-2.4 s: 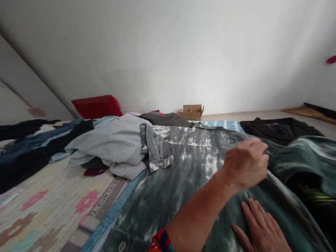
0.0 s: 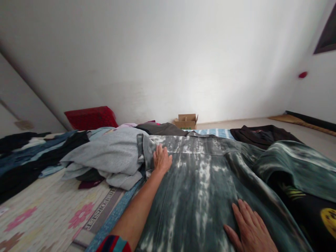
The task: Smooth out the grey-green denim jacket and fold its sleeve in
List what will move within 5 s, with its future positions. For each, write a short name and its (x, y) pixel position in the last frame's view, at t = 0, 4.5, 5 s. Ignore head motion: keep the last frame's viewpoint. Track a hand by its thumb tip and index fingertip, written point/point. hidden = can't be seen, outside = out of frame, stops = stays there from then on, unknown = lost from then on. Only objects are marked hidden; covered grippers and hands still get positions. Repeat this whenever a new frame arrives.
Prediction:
left hand: (169, 156)/(166, 149) (214, 145)/(212, 142) (225, 145)/(222, 142)

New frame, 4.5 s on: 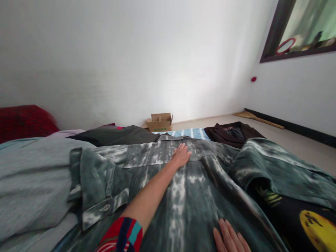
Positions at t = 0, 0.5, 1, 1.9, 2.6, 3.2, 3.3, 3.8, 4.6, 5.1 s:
grey-green denim jacket: (178, 196) (178, 196) (178, 196) (178, 196) (193, 187) (193, 202) (194, 202) (195, 203) (196, 200) (196, 200)
left hand: (190, 152)/(188, 148) (202, 150)/(199, 146) (200, 150)/(199, 148) (198, 153)/(198, 149) (202, 149)/(201, 150) (210, 161)/(205, 157) (211, 161)/(206, 157) stops

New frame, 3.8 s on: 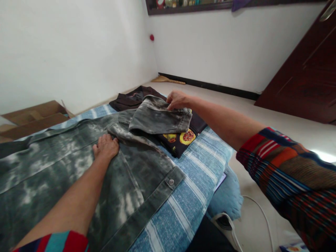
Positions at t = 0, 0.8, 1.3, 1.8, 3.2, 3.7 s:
right hand: (170, 109)/(170, 109) (177, 113)/(174, 110) (180, 114)/(176, 111) (180, 114)/(177, 112) (180, 115)/(177, 112) (178, 103)/(177, 102)

